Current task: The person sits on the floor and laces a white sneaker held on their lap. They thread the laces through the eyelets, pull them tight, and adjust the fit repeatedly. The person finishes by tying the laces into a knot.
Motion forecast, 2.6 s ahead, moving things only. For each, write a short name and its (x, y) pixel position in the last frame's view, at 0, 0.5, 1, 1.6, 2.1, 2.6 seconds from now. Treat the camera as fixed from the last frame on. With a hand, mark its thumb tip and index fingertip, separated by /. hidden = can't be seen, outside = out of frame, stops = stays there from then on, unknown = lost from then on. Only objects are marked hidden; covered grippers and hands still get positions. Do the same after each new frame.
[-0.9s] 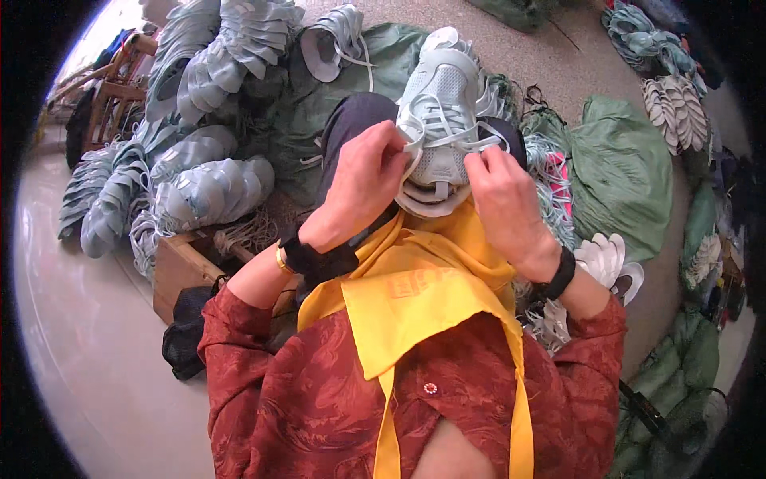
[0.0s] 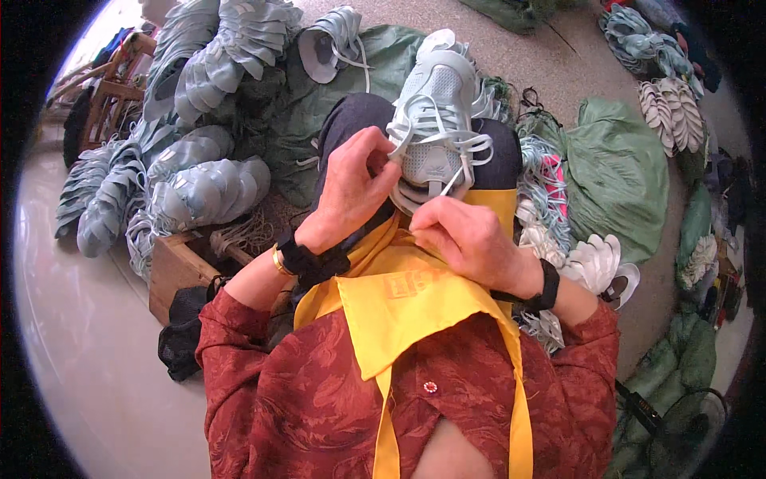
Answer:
left hand: (393, 159)/(386, 151) (395, 159)/(388, 153) (407, 165)/(396, 160) (389, 169)/(378, 162) (390, 166)/(387, 157) (377, 167)/(364, 165)
right hand: (422, 231)/(427, 220) (417, 164)/(421, 158) (465, 232)/(472, 231) (462, 230)/(468, 227) (483, 173)/(486, 170) (472, 194)/(486, 177)

